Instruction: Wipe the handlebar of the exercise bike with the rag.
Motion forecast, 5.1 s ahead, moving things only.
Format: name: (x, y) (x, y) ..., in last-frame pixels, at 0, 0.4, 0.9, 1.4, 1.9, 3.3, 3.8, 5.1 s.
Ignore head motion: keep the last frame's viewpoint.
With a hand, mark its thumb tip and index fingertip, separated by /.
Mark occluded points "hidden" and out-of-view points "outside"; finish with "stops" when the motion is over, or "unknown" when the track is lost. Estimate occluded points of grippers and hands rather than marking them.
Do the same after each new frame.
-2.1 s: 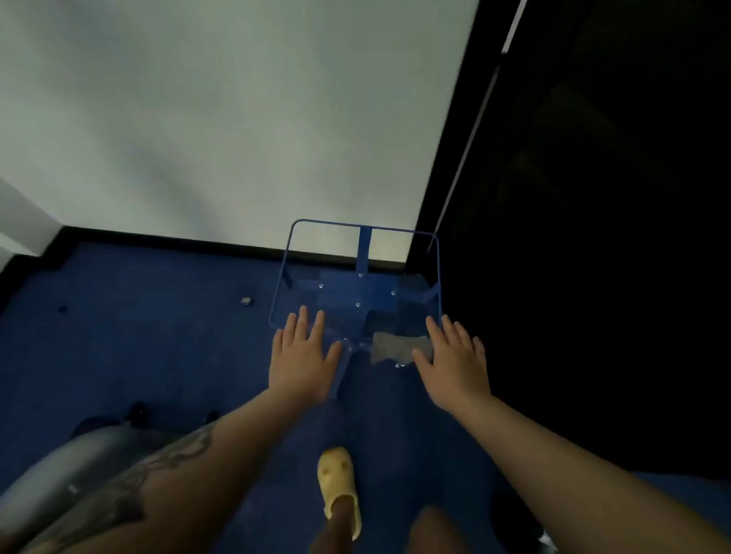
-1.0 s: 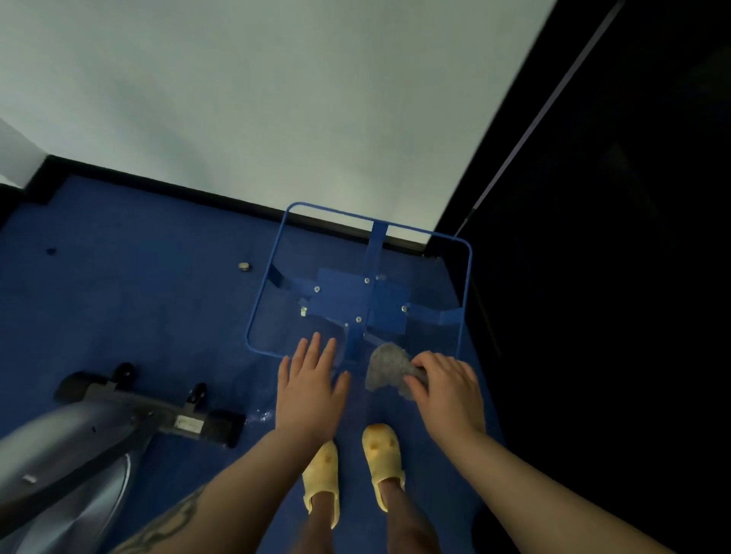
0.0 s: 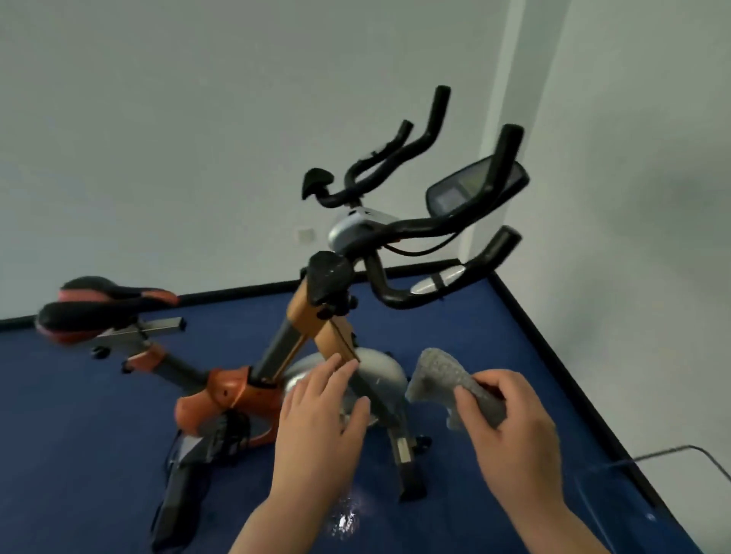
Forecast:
gray rag: (448, 383) (315, 332) (340, 282) (336, 265) (341, 270) (337, 283) (335, 276) (331, 260)
left hand: (367, 396)/(357, 356) (209, 353)/(215, 313) (255, 285)/(266, 259) (297, 264)/(313, 248) (299, 257)/(313, 247) (295, 267)/(310, 249) (297, 269)/(312, 251) (304, 265)/(314, 256)
right hand: (459, 395)/(468, 390) (319, 332)/(327, 333) (342, 273)/(350, 275) (312, 272)/(328, 273) (329, 274)/(332, 269) (314, 285)/(323, 283) (316, 272)/(326, 275) (315, 257)/(325, 255)

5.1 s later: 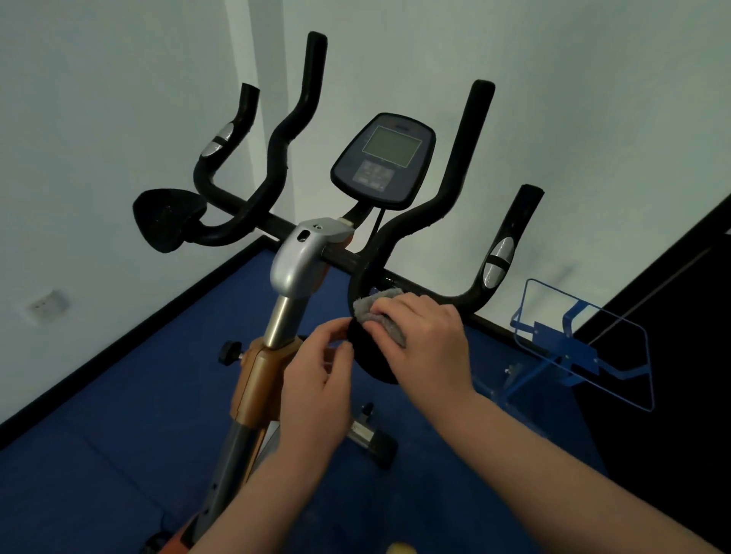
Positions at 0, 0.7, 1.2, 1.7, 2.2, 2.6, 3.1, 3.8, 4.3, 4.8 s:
gray rag: (378, 312) (416, 345) (434, 286) (405, 279) (393, 273) (404, 272) (400, 269) (400, 268) (395, 272) (401, 275)
left hand: (345, 344)/(358, 323) (381, 342)/(366, 308) (404, 313)/(368, 283) (400, 326)/(368, 284) (399, 328)/(367, 285) (396, 328)/(365, 289) (397, 328)/(366, 286) (398, 329)/(369, 283) (395, 329)/(366, 288) (394, 330)/(365, 287)
right hand: (369, 322)/(373, 311) (402, 370)/(402, 361) (436, 298)/(430, 289) (414, 293)/(402, 288) (399, 293)/(391, 296) (402, 281)/(391, 281) (380, 286)/(397, 268) (379, 275)/(392, 268) (373, 285)/(386, 276) (383, 295)/(397, 281)

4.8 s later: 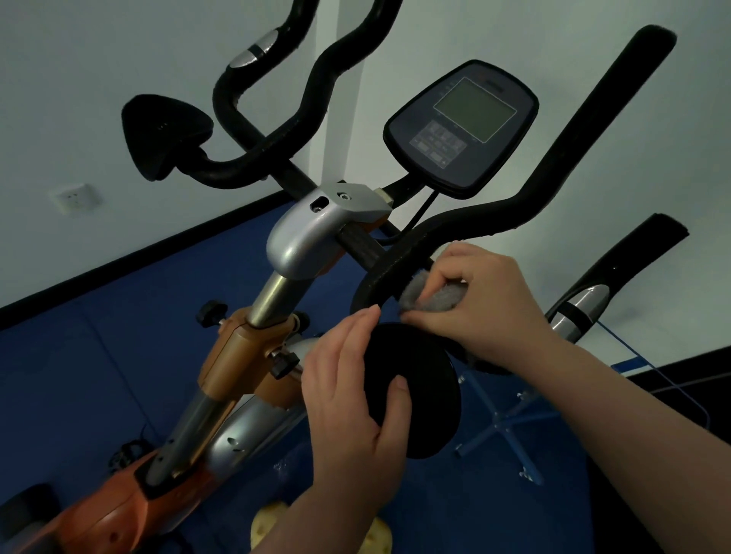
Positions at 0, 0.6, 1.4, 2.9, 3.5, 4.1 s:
gray rag: (432, 295) (430, 280) (562, 300) outside (659, 261) (518, 343)
left hand: (398, 373)/(374, 305) (402, 377)/(380, 304) (479, 314)/(502, 299) (546, 322)/(546, 317) (544, 322)/(546, 320) (482, 288)/(494, 274)
right hand: (400, 315)/(424, 303) (398, 286)/(426, 275) (544, 307)/(558, 306) (703, 218)/(708, 202) (644, 250)/(651, 237) (502, 349)/(498, 338)

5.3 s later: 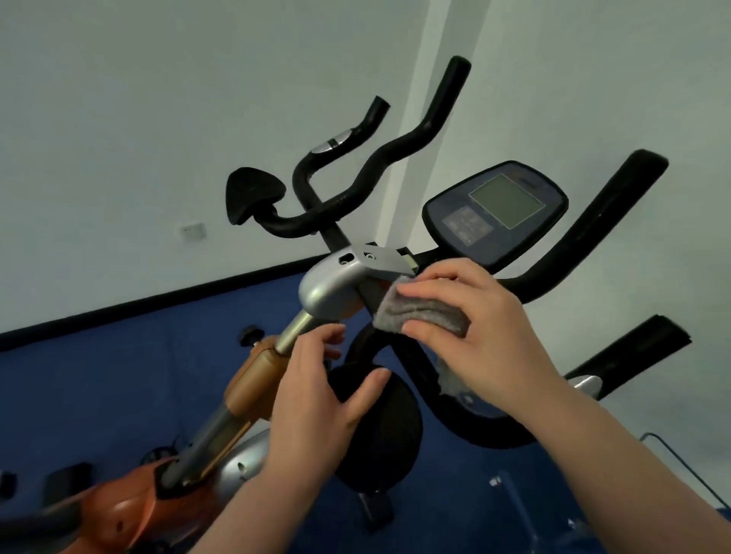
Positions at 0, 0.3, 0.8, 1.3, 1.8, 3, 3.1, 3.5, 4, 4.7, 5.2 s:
gray rag: (419, 312) (380, 320) (456, 284) (452, 291) (436, 299) (547, 278) (493, 285) (475, 296) (562, 327) (600, 244) (578, 219)
left hand: (388, 373)/(349, 328) (384, 384)/(355, 329) (395, 366)/(380, 317) (401, 356)/(398, 306) (399, 358)/(402, 306) (433, 300)/(453, 274) (436, 298)/(456, 272) (447, 295)/(466, 272) (486, 297)/(505, 277) (487, 294)/(509, 275) (479, 291)/(499, 272)
right hand: (402, 328)/(395, 291) (395, 330)/(381, 320) (456, 288)/(447, 270) (444, 297)/(448, 283) (429, 300)/(428, 282) (540, 270)/(550, 261) (486, 284)/(491, 268) (463, 292)/(464, 274) (549, 278)/(534, 261) (628, 216)/(631, 251) (581, 213)/(575, 210)

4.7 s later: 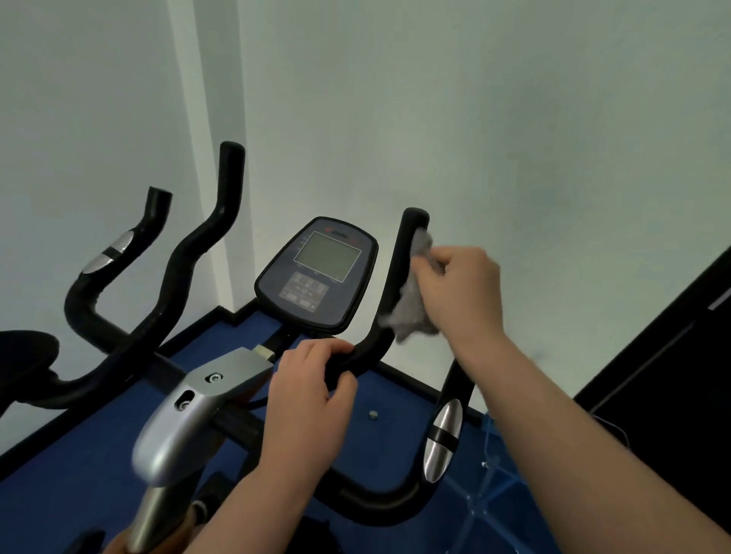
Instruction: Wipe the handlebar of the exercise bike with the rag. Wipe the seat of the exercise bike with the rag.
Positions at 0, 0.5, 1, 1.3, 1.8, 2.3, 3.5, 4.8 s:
gray rag: (412, 291) (389, 273) (358, 363) (285, 425) (304, 449) (234, 416) (231, 399) hidden
left hand: (348, 372)/(358, 348) (339, 371)/(348, 346) (266, 445)/(272, 425) (212, 483)/(232, 463) (203, 496)/(229, 481) (239, 503)/(239, 486) (231, 516)/(231, 495) unknown
right hand: (420, 262)/(434, 292) (389, 270)/(384, 265) (344, 337)/(335, 325) (275, 425)/(266, 398) (273, 437)/(252, 430) (224, 420)/(205, 428) (219, 404)/(204, 390) unknown

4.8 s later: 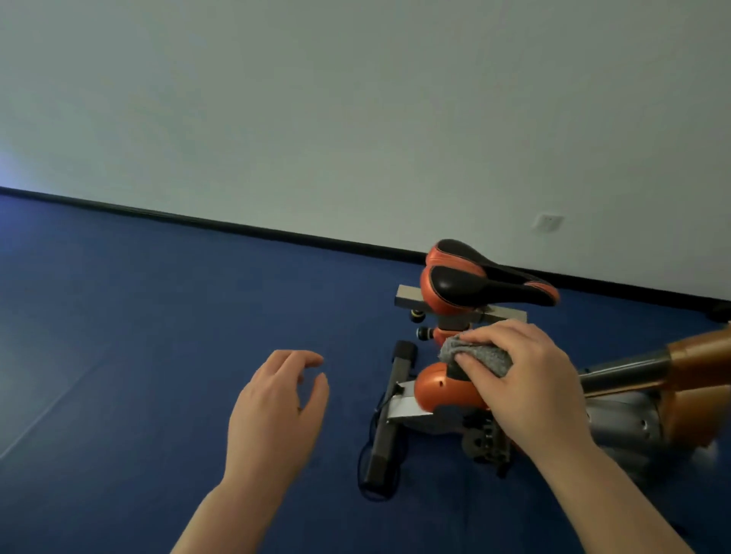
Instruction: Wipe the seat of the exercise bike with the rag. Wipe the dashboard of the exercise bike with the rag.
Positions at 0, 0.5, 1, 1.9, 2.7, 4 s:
gray rag: (476, 354) (392, 251) (379, 176) (493, 124) (620, 147) outside
left hand: (320, 374)/(325, 364) (291, 247)/(297, 243) (305, 168)/(310, 167) (463, 117)/(470, 119) (620, 126)/(627, 131) outside
right hand: (462, 362)/(464, 344) (383, 255)/(385, 245) (372, 180)/(380, 168) (487, 127)/(497, 118) (617, 147)/(633, 143) outside

